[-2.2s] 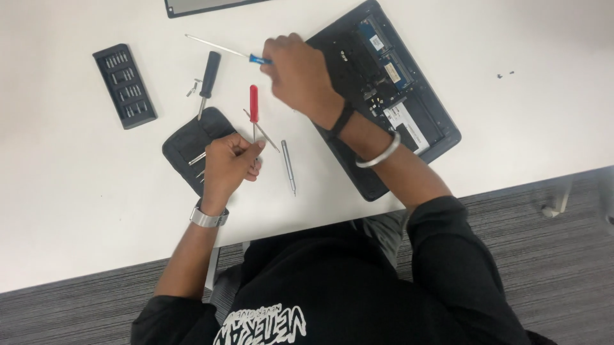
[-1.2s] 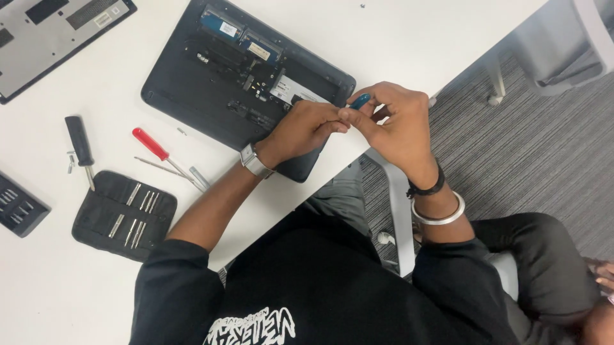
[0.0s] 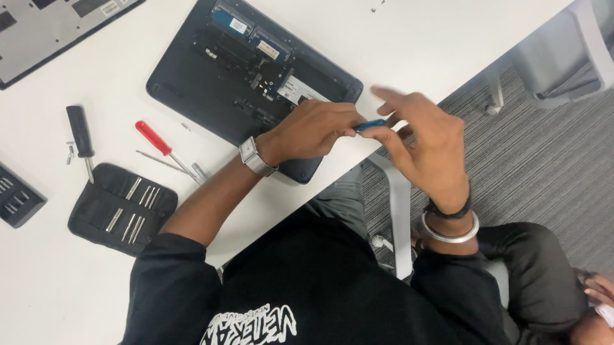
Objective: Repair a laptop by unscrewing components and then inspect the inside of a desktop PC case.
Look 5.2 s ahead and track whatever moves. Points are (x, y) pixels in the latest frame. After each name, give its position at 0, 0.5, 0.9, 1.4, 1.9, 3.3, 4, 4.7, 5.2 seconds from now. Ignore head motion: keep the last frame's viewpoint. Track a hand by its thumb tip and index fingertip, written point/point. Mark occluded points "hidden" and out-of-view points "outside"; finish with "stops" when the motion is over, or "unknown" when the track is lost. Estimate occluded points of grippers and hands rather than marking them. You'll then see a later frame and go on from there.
blue-handled screwdriver: (363, 127) (358, 127) (355, 128) (362, 129) (364, 126) (382, 92) (360, 38) (351, 41) (348, 35)
silver precision screwdriver: (201, 173) (201, 173) (201, 173) (201, 173) (201, 173) (201, 173) (201, 173) (220, 197) (273, 161)
left hand: (356, 130)/(359, 124) (358, 129)/(362, 119) (369, 139)/(367, 117) (361, 140)/(357, 141) (360, 135)/(364, 128) (314, 133)/(327, 120) (145, 173)/(139, 161) (225, 200)/(215, 212) (275, 183)/(271, 172)
right hand: (361, 133)/(378, 115) (352, 134)/(361, 116) (348, 126)/(379, 130) (363, 131)/(370, 126) (355, 144)/(388, 129) (421, 71)/(428, 80) (393, 40)/(388, 37) (376, 55)/(376, 48) (373, 55)/(373, 53)

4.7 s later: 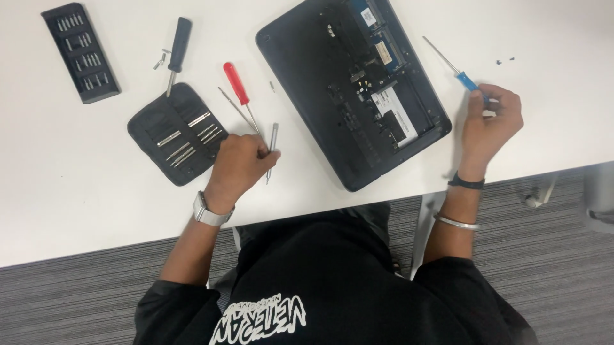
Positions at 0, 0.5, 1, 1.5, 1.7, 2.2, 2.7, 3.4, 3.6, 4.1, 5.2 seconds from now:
blue-handled screwdriver: (458, 74) (465, 65) (472, 79) stops
silver precision screwdriver: (272, 149) (349, 139) (311, 39) (328, 62) (338, 63) (509, 101) (562, 92) (560, 92) (537, 83) (427, 90) (400, 100)
black laptop: (353, 84) (353, 84) (353, 84) (353, 84) (353, 84) (353, 84) (353, 84) (353, 84) (361, 89) (358, 98) (376, 117)
small dark screw: (498, 62) (498, 62) (498, 62) (498, 62) (498, 62) (498, 62) (498, 62) (498, 62) (502, 66) (385, 93) (361, 103)
left hand: (279, 154)/(264, 160) (346, 158)/(346, 147) (310, 48)/(318, 38) (325, 68)/(329, 67) (336, 70)/(338, 67) (450, 134)/(455, 107) (426, 124)/(421, 122) (384, 26)/(384, 25) (337, 12)/outside (337, 40)/(324, 16) (329, 62)/(325, 49)
right hand: (477, 95)/(481, 89) (483, 92)/(485, 90) (525, 113)/(521, 112) (543, 70)/(545, 57) (529, 69)/(528, 68) (505, 101)/(500, 102) (566, 90)/(565, 85) (568, 88)/(562, 85) (543, 79)/(538, 74) (425, 90)/(422, 85) (400, 98)/(395, 92)

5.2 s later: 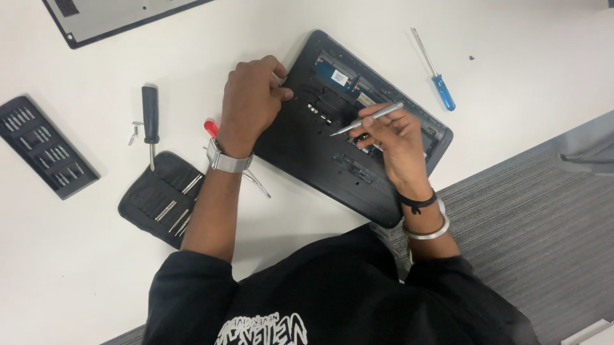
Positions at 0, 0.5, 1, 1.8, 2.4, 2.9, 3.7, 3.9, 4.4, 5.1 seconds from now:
silver precision screwdriver: (368, 119) (352, 119) (353, 120) (352, 126) (347, 134) (346, 134) (347, 132) (344, 133) (341, 121) (344, 124)
small dark screw: (331, 135) (316, 133) (317, 134) hidden hidden hidden hidden hidden hidden hidden
left hand: (289, 91)/(281, 78) (287, 92)/(279, 80) (289, 94)/(280, 80) (289, 94)/(280, 80) (290, 95)/(281, 81) (290, 94)/(281, 82) (289, 94)/(279, 78) (290, 92)/(279, 79) (354, 133)/(344, 121) (344, 128)/(335, 123)
right hand: (368, 119)/(362, 112) (349, 122)/(346, 113) (350, 122)/(347, 114) (344, 128)/(346, 121) (335, 134)/(340, 128) (335, 135)/(339, 129) (337, 132)/(340, 126) (334, 133)/(338, 127) (338, 132)/(341, 122) (332, 125)/(344, 125)

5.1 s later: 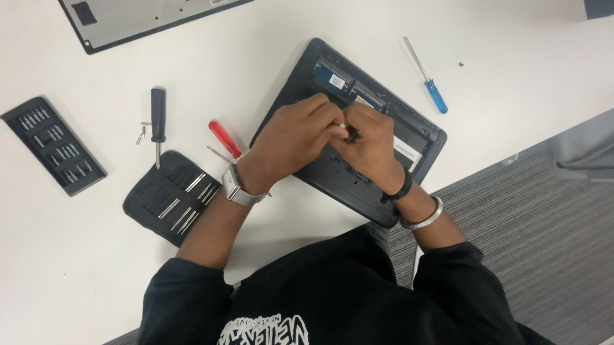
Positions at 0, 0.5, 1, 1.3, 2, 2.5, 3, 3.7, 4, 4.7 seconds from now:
silver precision screwdriver: (342, 127) (335, 124) (337, 126) (336, 127) (332, 129) (331, 139) (358, 117) (491, 73) (493, 75) (500, 70)
left hand: (341, 130)/(333, 125) (346, 136)/(337, 123) (355, 148)/(346, 119) (340, 134)/(340, 135) (348, 137)/(333, 130) (311, 142)/(328, 141) (282, 97)/(280, 81) (285, 113)/(280, 85) (285, 111)/(278, 84) (330, 107)/(327, 91)
right hand: (330, 128)/(342, 127) (326, 126)/(343, 127) (328, 133)/(341, 129) (329, 137)/(339, 133) (326, 138)/(333, 134) (332, 143)/(325, 133) (345, 129)/(343, 118) (494, 66)/(486, 66) (499, 68)/(491, 68) (504, 59)/(496, 62)

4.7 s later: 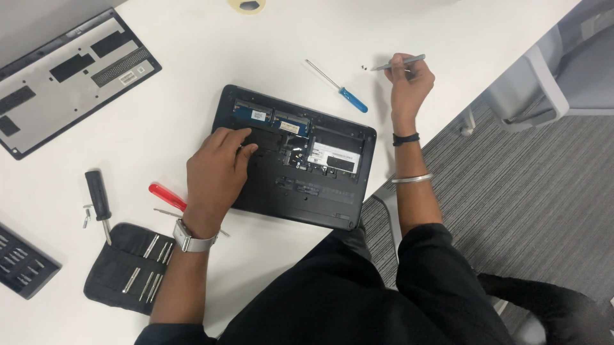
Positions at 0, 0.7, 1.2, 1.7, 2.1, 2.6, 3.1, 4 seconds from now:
silver precision screwdriver: (399, 63) (393, 61) (392, 62) (393, 61) (339, 99) (323, 118) (316, 137) (318, 132)
small dark screw: (372, 69) hidden hidden (361, 68) (302, 122) (283, 144) (270, 145) (271, 140)
left hand: (253, 145)/(246, 132) (252, 149)/(243, 136) (252, 150)/(244, 138) (249, 149)/(243, 139) (274, 149)/(266, 126) (284, 151)/(286, 141) (261, 142)/(281, 132) (266, 141)/(284, 132)
right hand: (397, 54)/(393, 58) (392, 51)/(388, 55) (391, 53)/(387, 56) (394, 53)/(389, 56) (339, 93)/(332, 93) (322, 115)/(311, 114) (304, 141)/(302, 131) (309, 136)/(309, 126)

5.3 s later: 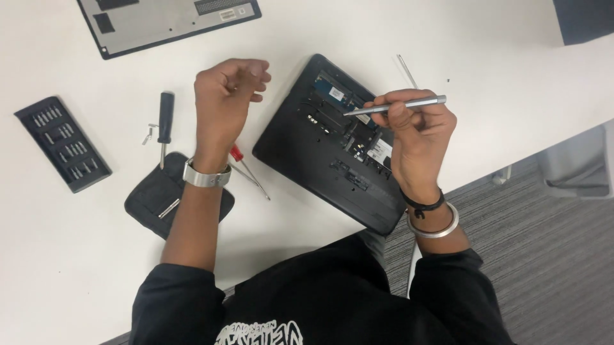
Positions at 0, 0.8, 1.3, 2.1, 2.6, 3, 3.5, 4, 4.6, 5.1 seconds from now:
silver precision screwdriver: (396, 106) (359, 135) (341, 136) (340, 137) (334, 136) hidden hidden hidden hidden (331, 123)
black laptop: (343, 144) (378, 159) stops
small dark screw: (344, 115) (323, 146) (312, 146) (314, 146) hidden hidden hidden hidden hidden hidden
left hand: (258, 62)/(269, 65) (305, 158)/(301, 158) (304, 158)/(300, 157) (306, 158)/(302, 158) (348, 152)/(337, 134) (327, 144)/(333, 146) (322, 151)/(332, 147) (324, 143)/(326, 137) (333, 147)/(324, 142) (330, 129)/(339, 105)
right hand: (397, 106)/(389, 96) (355, 133)/(353, 132) (334, 137)/(333, 131) (331, 140)/(331, 134) (324, 145)/(327, 138) (324, 150)/(326, 144) (325, 154)/(329, 144) (319, 145)/(326, 140) (319, 150)/(322, 143) (318, 138)/(322, 133)

